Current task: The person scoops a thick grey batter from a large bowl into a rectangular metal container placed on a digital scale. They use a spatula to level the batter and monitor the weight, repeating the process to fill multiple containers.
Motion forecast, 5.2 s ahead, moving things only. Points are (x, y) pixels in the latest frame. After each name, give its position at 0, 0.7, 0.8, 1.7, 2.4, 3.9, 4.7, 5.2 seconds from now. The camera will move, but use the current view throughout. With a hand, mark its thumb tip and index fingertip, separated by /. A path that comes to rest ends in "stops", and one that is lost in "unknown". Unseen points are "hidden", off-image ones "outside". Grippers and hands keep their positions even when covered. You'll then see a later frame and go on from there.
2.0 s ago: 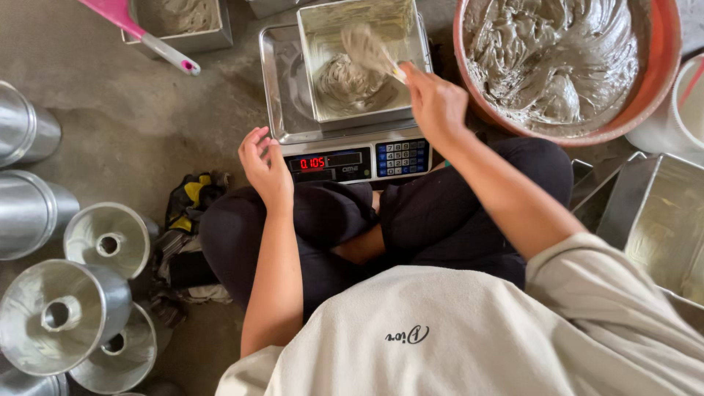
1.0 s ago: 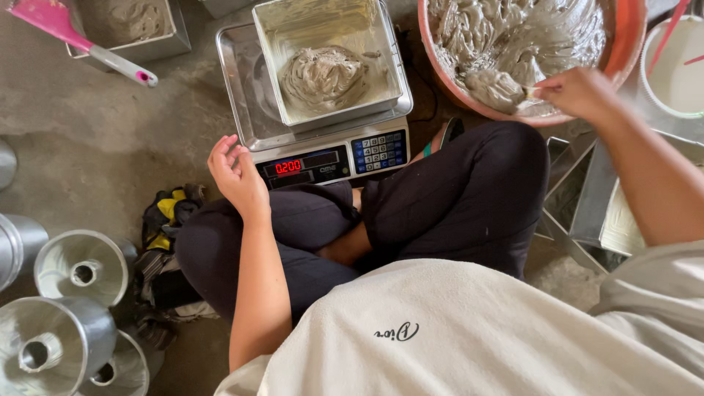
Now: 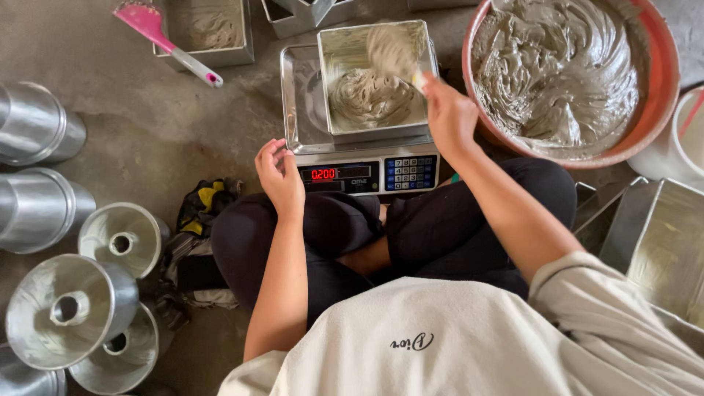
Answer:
white batter-coated spatula: (405, 64) (594, 89) (575, 91) (512, 104) (396, 83) (569, 93) (536, 46) (404, 72)
left hand: (288, 152)/(283, 141) (288, 152)/(281, 141) (289, 151)/(281, 139) (288, 152)/(281, 141) (394, 169)/(396, 155) (389, 180)/(394, 172) (384, 179)/(388, 171) (381, 182)/(385, 173)
right hand: (428, 91)/(425, 79) (609, 109)/(596, 106) (596, 103)/(580, 100) (522, 112)/(516, 116) (429, 101)/(419, 89) (586, 97)/(579, 99) (536, 49)/(533, 39) (430, 91)/(427, 80)

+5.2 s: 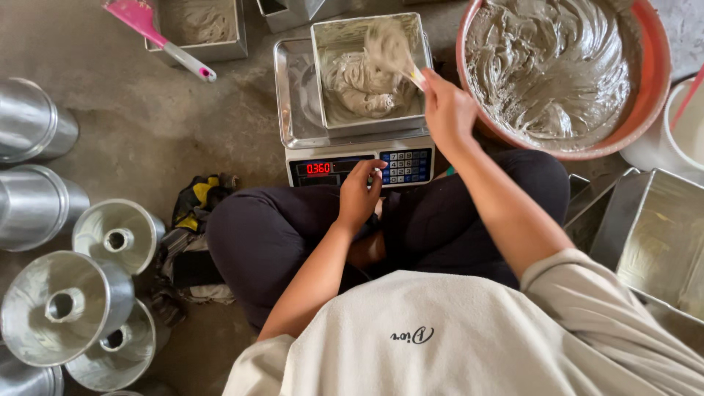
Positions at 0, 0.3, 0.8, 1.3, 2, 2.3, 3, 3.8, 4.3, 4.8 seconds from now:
white batter-coated spatula: (403, 62) (391, 37) (563, 59) (577, 61) (409, 98) (383, 69) (591, 116) (597, 98) (393, 80) (363, 95)
left hand: (379, 173)/(383, 164) (376, 172)/(380, 164) (418, 172)/(423, 165) (419, 175)/(424, 169) (351, 151)/(352, 141) (359, 153)/(360, 141) (482, 146)/(488, 136) (448, 145)/(453, 134) (374, 131)/(376, 122) (355, 139)/(355, 130)
right hand: (428, 81)/(425, 70) (397, 73)/(386, 56) (566, 84)/(562, 70) (581, 84)/(580, 72) (426, 93)/(420, 96) (405, 87)/(393, 90) (615, 158)/(606, 141) (607, 125)/(607, 107) (423, 81)/(410, 78) (376, 91)/(368, 101)

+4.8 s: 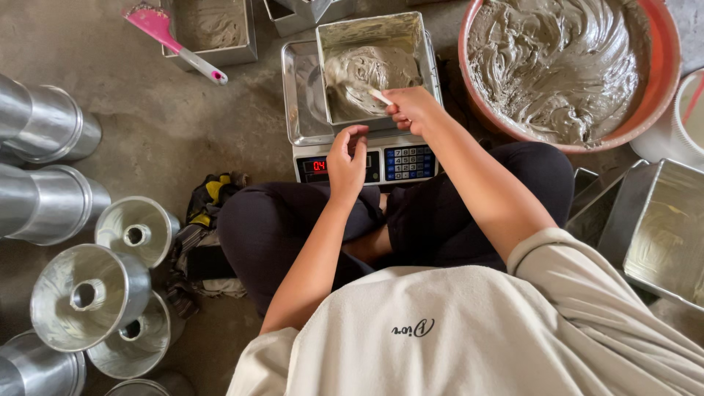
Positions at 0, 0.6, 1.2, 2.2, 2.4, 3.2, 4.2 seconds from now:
white batter-coated spatula: (373, 95) (625, 74) (619, 123) (443, 70) (392, 103) (366, 72) (368, 51)
left hand: (365, 137)/(365, 128) (476, 134)/(481, 125) (549, 147)/(557, 138) (397, 142)/(401, 131) (341, 144)/(341, 133) (308, 140)/(308, 131) (313, 142)/(313, 133)
right hand: (385, 91)/(377, 101) (633, 102)/(640, 85) (630, 166)/(622, 142) (470, 84)/(470, 72) (403, 103)/(404, 100) (380, 74)/(374, 65) (380, 59)/(377, 50)

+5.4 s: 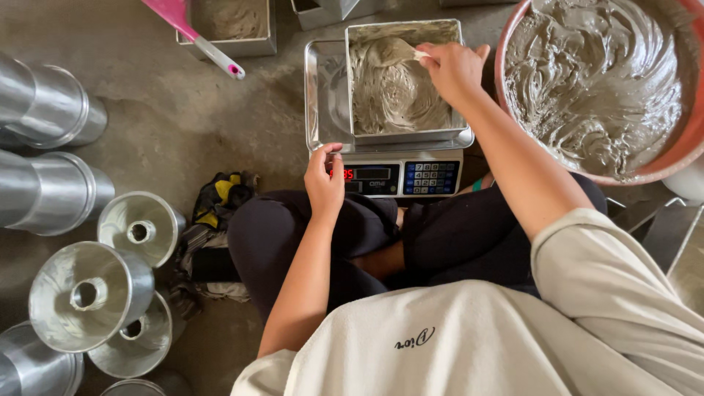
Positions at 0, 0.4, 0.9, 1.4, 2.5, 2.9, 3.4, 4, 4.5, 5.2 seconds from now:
white batter-coated spatula: (407, 54) (428, 85) (440, 108) (443, 99) (447, 51) (451, 90) (458, 99) (435, 96) (399, 111) (432, 105)
right hand: (424, 61)/(421, 52) (446, 90)/(438, 86) (462, 111)/(452, 104) (463, 102)/(457, 97) (461, 54)/(462, 46) (468, 99)/(472, 89) (476, 95)/(477, 97) (450, 106)/(452, 97) (422, 115)/(413, 106) (452, 104)/(445, 95)

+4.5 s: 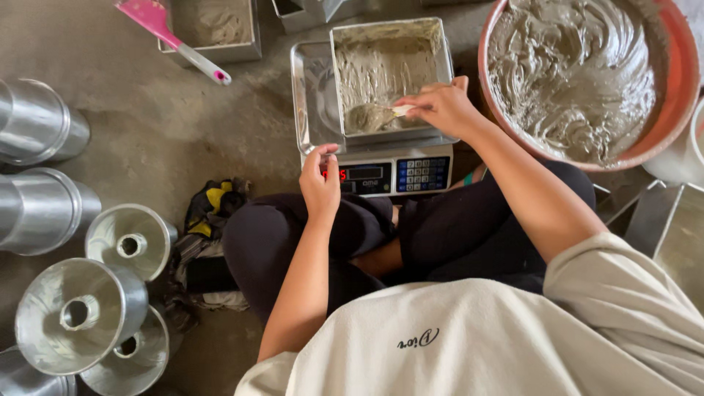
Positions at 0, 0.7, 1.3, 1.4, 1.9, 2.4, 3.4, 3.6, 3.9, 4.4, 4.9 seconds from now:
white batter-coated spatula: (386, 113) (418, 106) (439, 88) (432, 62) (444, 91) (438, 101) (427, 71) (424, 82) (406, 76) outside outside
square metal pan with batter: (393, 79) (393, 79) (393, 79) (393, 79) (393, 79) (393, 79) (393, 79) (393, 79) (389, 79) (438, 21) outside
left hand: (332, 157)/(334, 148) (334, 157)/(335, 149) (335, 158)/(336, 150) (333, 158)/(335, 148) (338, 157)/(339, 148) (358, 161)/(359, 151) (320, 151)/(319, 140) (330, 143)/(325, 131) (342, 113)/(332, 109) (374, 67)/(376, 72) outside
right hand: (409, 116)/(400, 108) (438, 104)/(430, 96) (459, 93)/(451, 82) (451, 68)/(447, 57) (463, 97)/(461, 89) (452, 107)/(453, 101) (444, 103)/(444, 87) (438, 102)/(440, 89) (432, 95)/(428, 85) outside outside

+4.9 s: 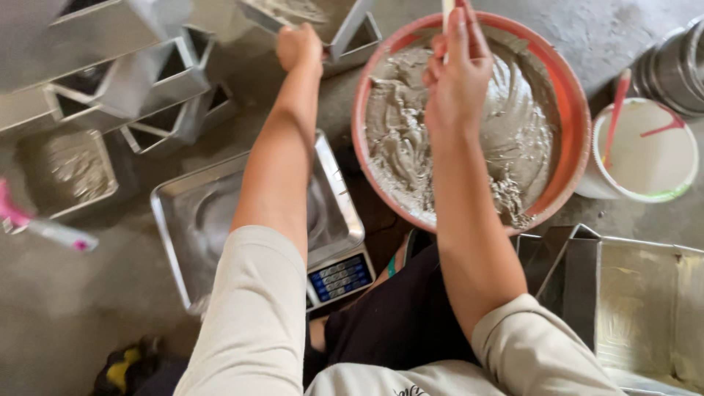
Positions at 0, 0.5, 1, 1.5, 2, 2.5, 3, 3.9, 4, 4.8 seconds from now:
white batter-coated spatula: (448, 9) (444, 24) (500, 166) hidden hidden hidden (267, 211) (350, 226) (355, 228) (379, 217)
greased square metal pan: (651, 308) (651, 308) (651, 308) (655, 303) (658, 298) (365, 242) (263, 253) (258, 249) stops
left hand: (303, 23)/(303, 33) (319, 32)/(302, 34) (517, 262)/(512, 252) (592, 309)/(568, 288) (579, 281)/(559, 265) (291, 277)/(281, 276) (216, 264)/(206, 266) (348, 313)/(351, 302) (352, 308)/(356, 296) (346, 312)/(351, 298)
right hand: (459, 20)/outside (454, 43)/(450, 24) (510, 205)/(514, 183) (674, 303)/(667, 285) outside (466, 258)/(460, 245) (299, 240)/(299, 208) (356, 237)/(357, 206) (359, 239)/(359, 207) (389, 236)/(388, 226)

